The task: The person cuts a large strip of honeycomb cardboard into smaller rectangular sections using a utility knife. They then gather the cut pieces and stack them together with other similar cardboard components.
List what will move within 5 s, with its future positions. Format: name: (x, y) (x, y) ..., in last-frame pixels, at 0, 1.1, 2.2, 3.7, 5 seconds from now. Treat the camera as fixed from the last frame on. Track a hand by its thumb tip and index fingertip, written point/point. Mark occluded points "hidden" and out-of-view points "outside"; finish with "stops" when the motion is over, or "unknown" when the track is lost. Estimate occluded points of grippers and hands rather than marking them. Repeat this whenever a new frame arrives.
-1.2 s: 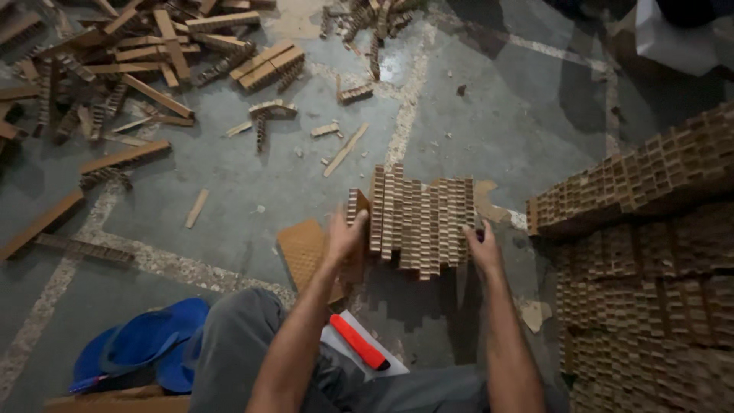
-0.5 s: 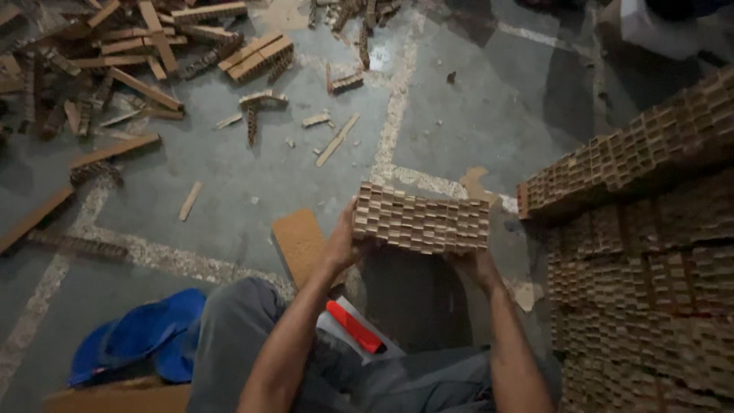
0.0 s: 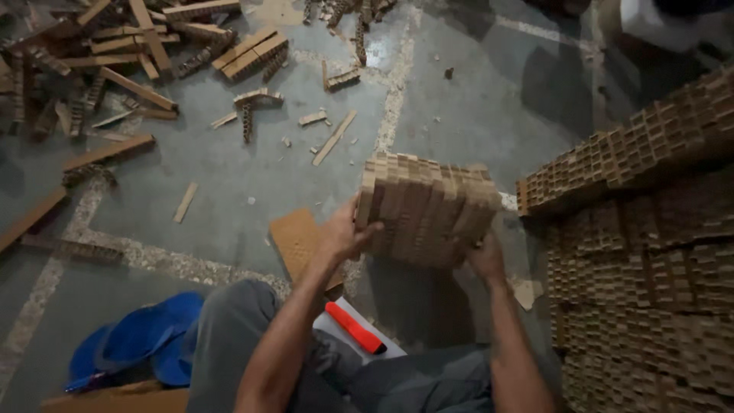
bundle of honeycomb cardboard pieces: (427, 211) (426, 200) (543, 83) outside hidden
left hand: (375, 224)/(360, 195) (366, 231)/(358, 191) (436, 148)/(435, 124) outside (292, 292)/(273, 268)
right hand: (457, 237)/(465, 228) (448, 243)/(460, 223) (561, 179)/(658, 101) outside (423, 265)/(428, 244)

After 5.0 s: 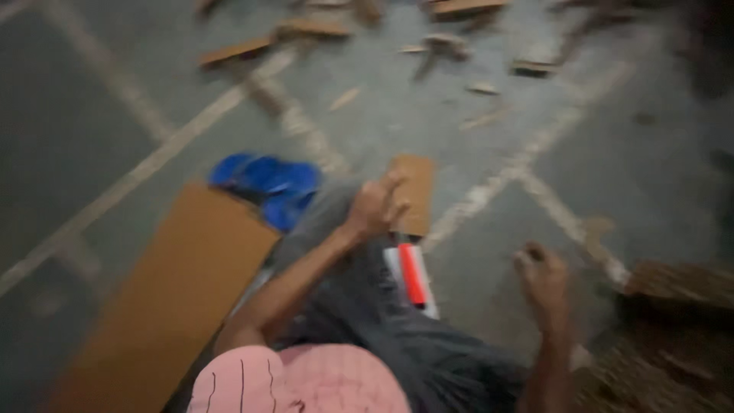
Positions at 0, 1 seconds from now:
orange utility knife: (411, 274) (436, 232)
left hand: (407, 206)/(403, 178) (219, 274)/(210, 238)
right hand: (520, 257)/(534, 244) (431, 238)/(442, 238)

